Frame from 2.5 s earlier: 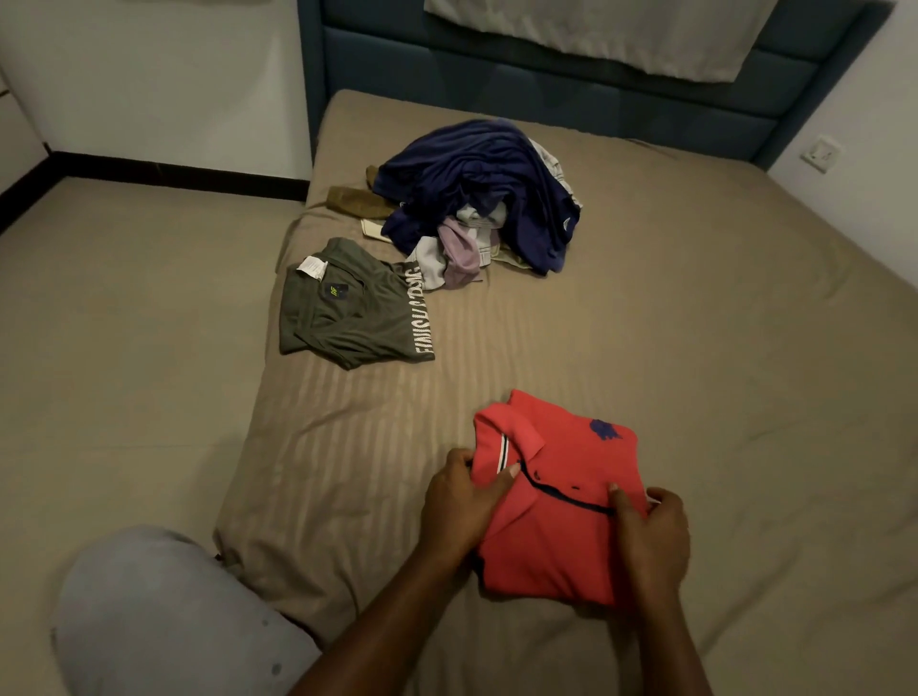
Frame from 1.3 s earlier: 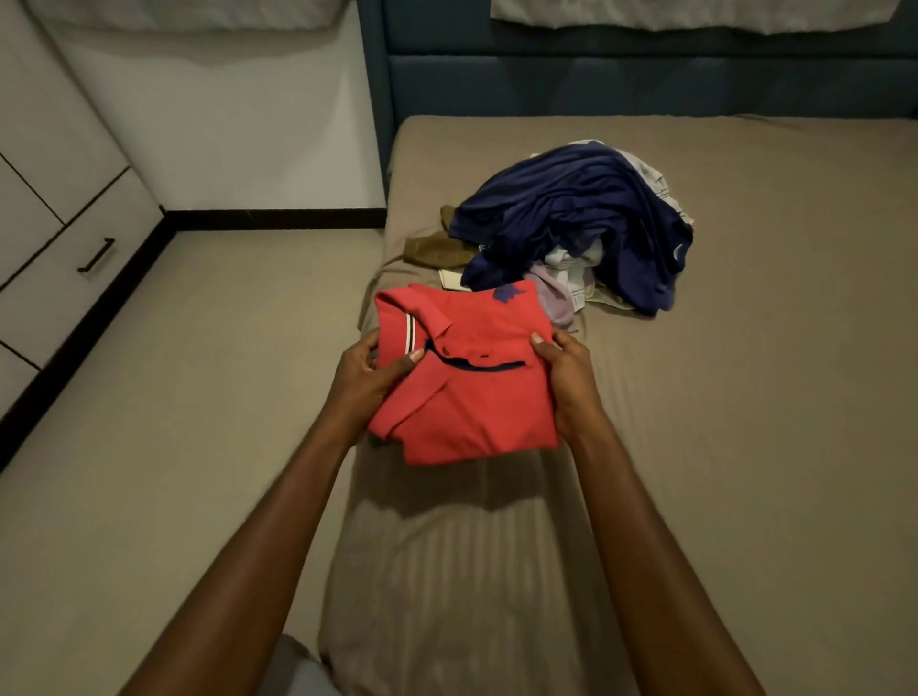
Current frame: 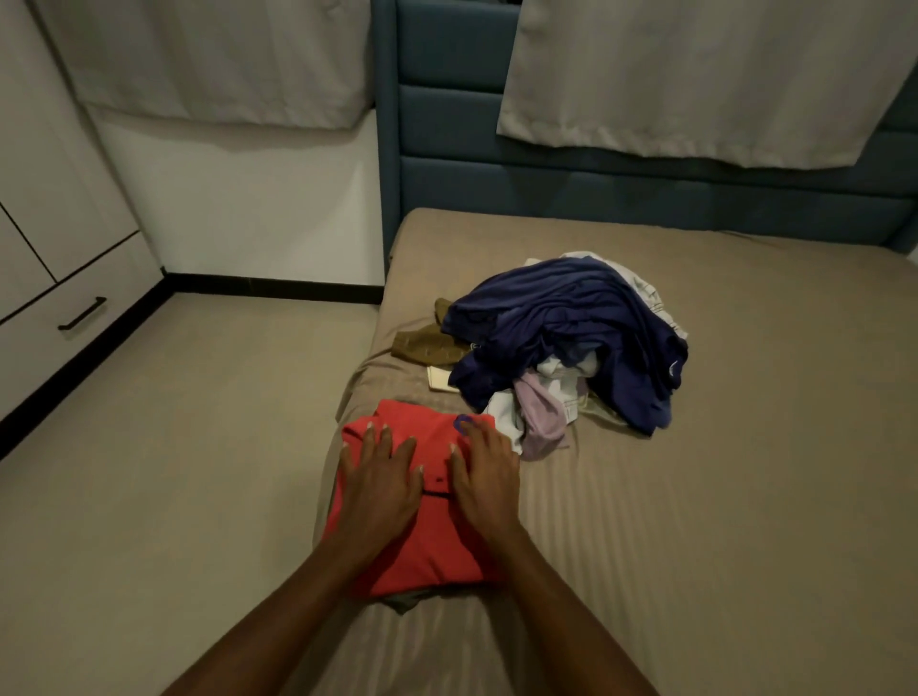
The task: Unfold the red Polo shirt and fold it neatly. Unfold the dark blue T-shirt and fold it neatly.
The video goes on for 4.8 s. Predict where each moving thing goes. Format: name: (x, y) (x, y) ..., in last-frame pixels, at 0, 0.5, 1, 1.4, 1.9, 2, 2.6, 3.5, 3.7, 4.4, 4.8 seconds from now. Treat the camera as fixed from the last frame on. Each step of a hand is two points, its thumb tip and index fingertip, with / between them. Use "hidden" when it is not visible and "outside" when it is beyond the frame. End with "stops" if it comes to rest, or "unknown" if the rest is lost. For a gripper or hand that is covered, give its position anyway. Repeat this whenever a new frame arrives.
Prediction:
dark blue T-shirt: (588, 337) (598, 340) (607, 491) (638, 645) outside outside outside outside outside (682, 634) outside
left hand: (419, 469)/(407, 445) (520, 350)/(508, 321) (588, 531)/(577, 536) outside outside outside outside outside (422, 687)/(445, 685) (456, 432)/(477, 428) outside
right hand: (459, 447)/(462, 428) (551, 324)/(551, 307) (645, 551)/(647, 540) outside outside outside outside outside outside outside outside

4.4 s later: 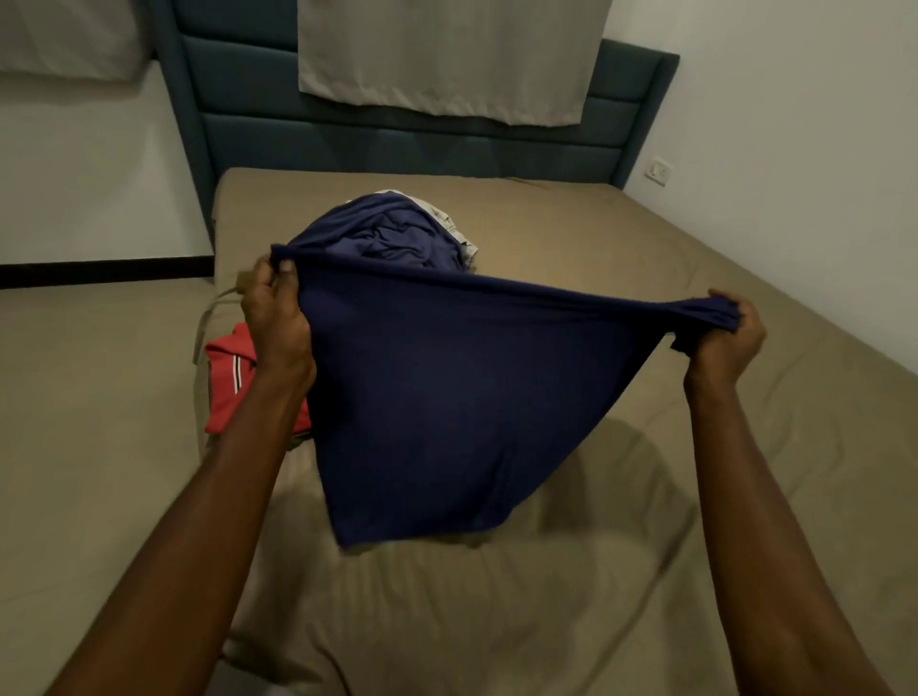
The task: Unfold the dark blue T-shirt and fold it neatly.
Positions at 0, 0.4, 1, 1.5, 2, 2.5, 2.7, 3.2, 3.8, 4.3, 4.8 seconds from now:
dark blue T-shirt: (459, 380) (510, 503) (497, 551) (461, 572) (470, 566) (500, 500) (515, 468) (550, 367) (623, 324) (595, 403) (524, 466)
left hand: (292, 262)/(305, 259) (398, 539)/(370, 565) (495, 501)/(490, 498) (507, 504)/(535, 492) (554, 458)/(539, 461) (551, 407)/(530, 415) (504, 335)/(484, 352) (535, 189)/(512, 166) (571, 108)/(501, 136) (435, 240)/(413, 248) (426, 332)/(407, 307)
right hand: (715, 313)/(704, 297) (694, 570)/(694, 547) (653, 515)/(646, 484) (551, 578)/(541, 550) (561, 483)/(553, 473) (673, 341)/(654, 340) (728, 320)/(705, 313) (906, 216)/(875, 207) outside (849, 197)/(843, 222) (599, 322)/(607, 315)

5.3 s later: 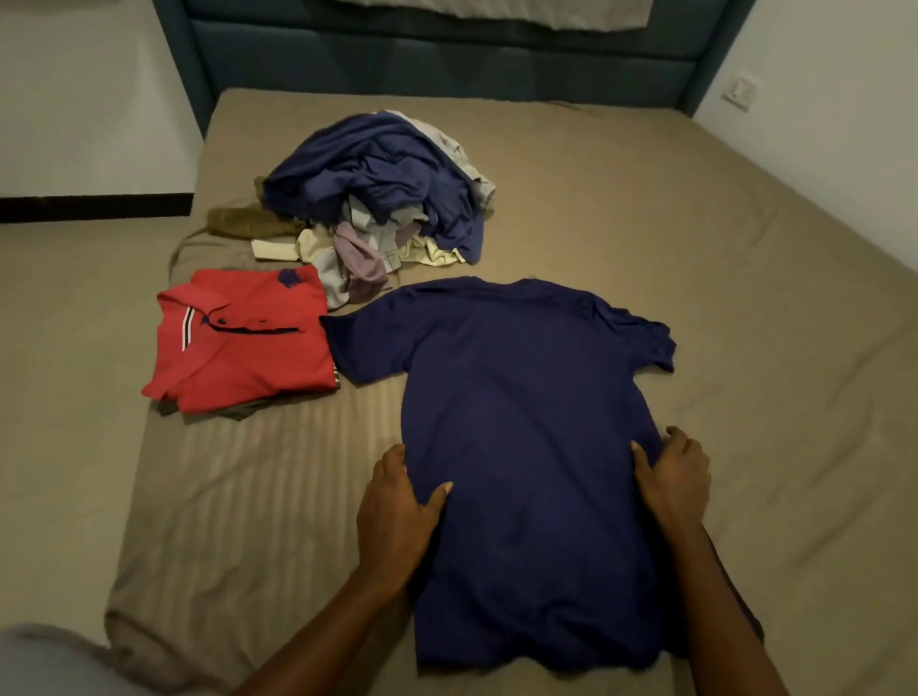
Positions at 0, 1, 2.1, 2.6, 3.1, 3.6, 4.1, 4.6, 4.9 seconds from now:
left hand: (452, 483)/(406, 452) outside/(441, 695) (400, 599)/(374, 602) (412, 403)/(403, 374) (395, 374)/(370, 344) (395, 373)/(366, 340) (379, 376)/(360, 356) (332, 471)/(324, 432) (332, 479)/(322, 443)
right hand: (634, 451)/(671, 444) (723, 663)/(743, 668) (683, 595)/(703, 579) (616, 380)/(629, 368) (669, 352)/(684, 361) (661, 347)/(681, 351) (452, 359)/(470, 329) (353, 424)/(359, 401) (344, 406)/(355, 394)

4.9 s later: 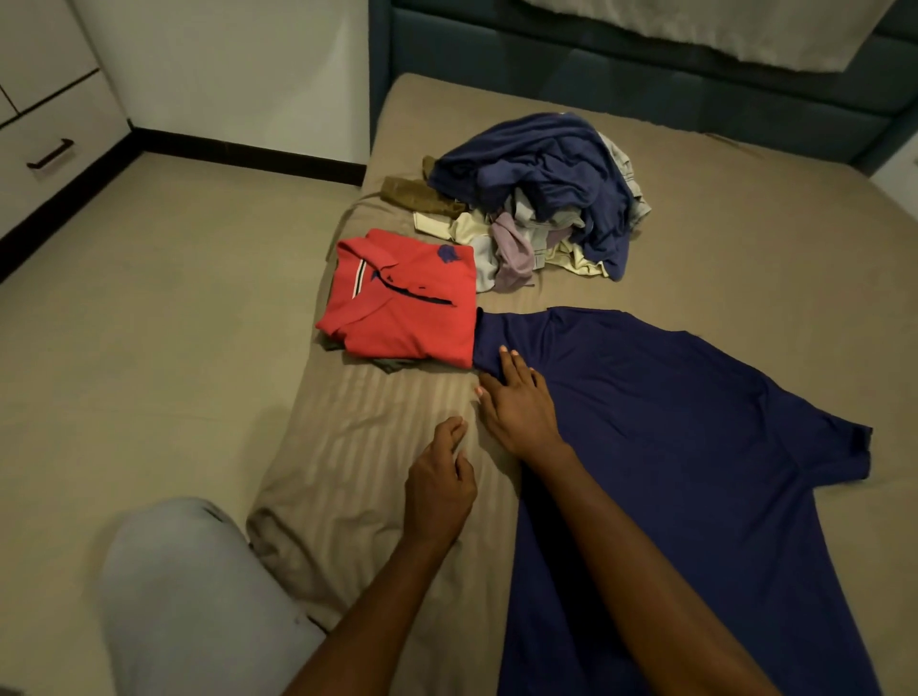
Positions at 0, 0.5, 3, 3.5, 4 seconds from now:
dark blue T-shirt: (667, 509) (667, 509) (707, 567) (723, 587) (682, 570)
left hand: (462, 456)/(461, 419) (467, 454)/(466, 426) outside outside outside
right hand: (483, 390)/(488, 381) (466, 376)/(485, 358) unknown

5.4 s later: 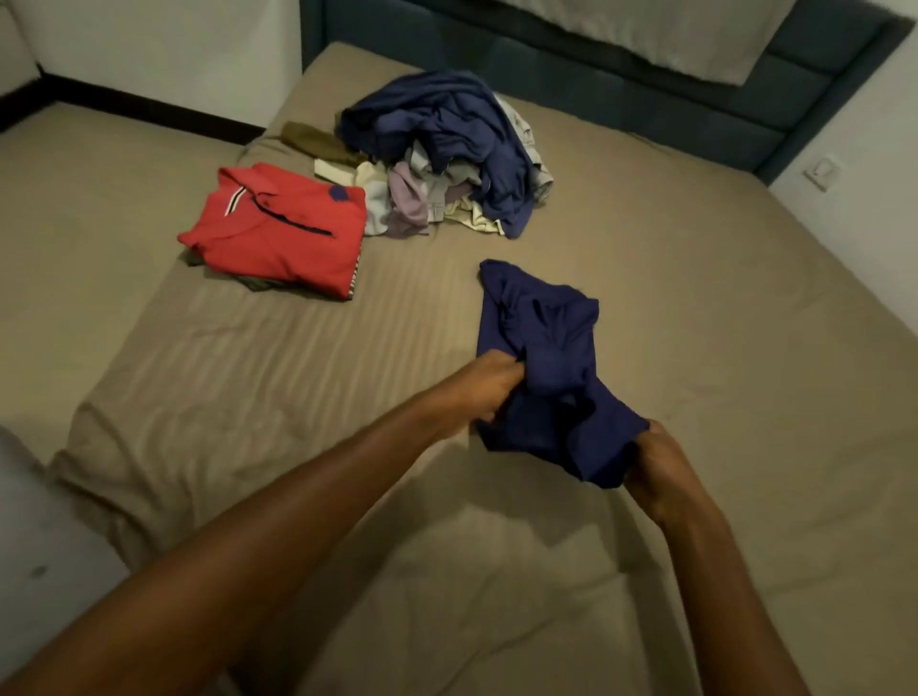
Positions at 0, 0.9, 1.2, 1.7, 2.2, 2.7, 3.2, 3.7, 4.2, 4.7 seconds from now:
dark blue T-shirt: (552, 380) (472, 511) (465, 507) (467, 504) (464, 503) (470, 504) (493, 430) (502, 417) (504, 411) (491, 391)
left hand: (532, 383)/(524, 401) (397, 600)/(368, 610) (417, 553)/(401, 529) (408, 528)/(398, 506) (393, 516)/(374, 507) (362, 608)/(426, 550) (443, 426)/(438, 462) (458, 388)/(466, 375) (401, 421)/(404, 390) (376, 394)/(389, 386)
right hand: (600, 422)/(592, 433) (507, 586)/(505, 601) (487, 602)/(520, 540) (532, 507)/(526, 524) (543, 527)/(540, 529) (541, 665)/(546, 587) (566, 477)/(541, 505) (553, 414)/(554, 413) (476, 480)/(491, 412) (512, 383)/(495, 369)

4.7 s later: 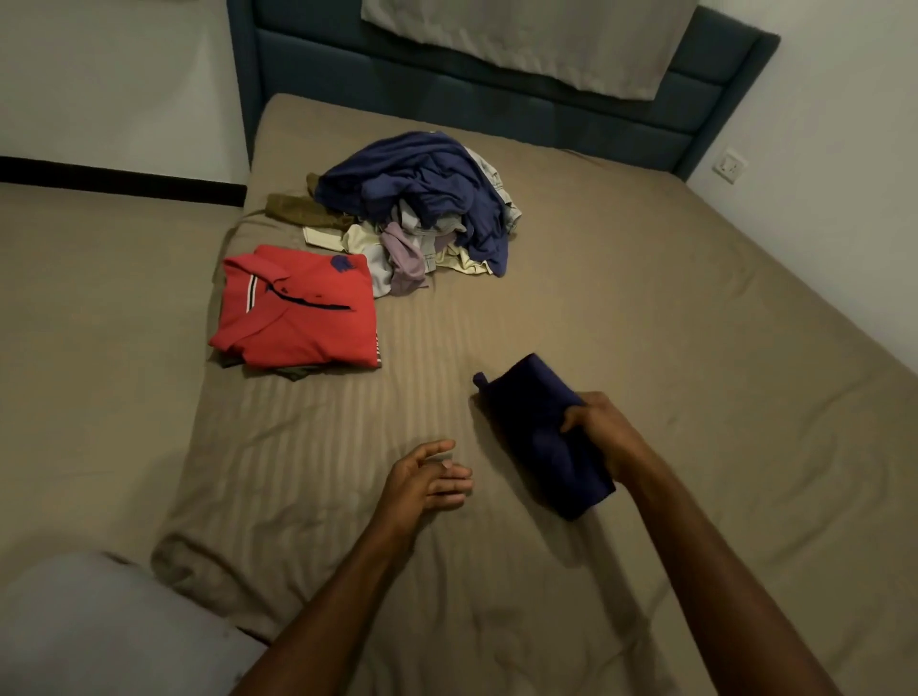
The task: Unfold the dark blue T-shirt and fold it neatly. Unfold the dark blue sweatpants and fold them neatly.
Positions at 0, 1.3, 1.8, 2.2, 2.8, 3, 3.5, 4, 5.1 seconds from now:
dark blue T-shirt: (545, 435) (515, 479) (518, 476) (467, 440) (307, 296) (303, 297) (310, 302) stops
dark blue sweatpants: (416, 179) (416, 179) (416, 179) (416, 179) (416, 179) (416, 179) (416, 179) (416, 179) (481, 313)
left hand: (448, 458)/(453, 447) (461, 447)/(452, 461) (479, 438)/(478, 453) (407, 393)/(414, 406) (251, 276)/(235, 278) (231, 298)/(213, 284) (302, 296)/(286, 282) (341, 265)/(316, 234) (475, 310)/(461, 324)
right hand: (569, 428)/(552, 418) (570, 466)/(593, 458) (563, 451)/(561, 454) (513, 399)/(512, 387) (366, 288)/(378, 279) (357, 292)/(372, 277) (316, 299)/(332, 279) (368, 254)/(382, 235) (498, 368)/(492, 380)

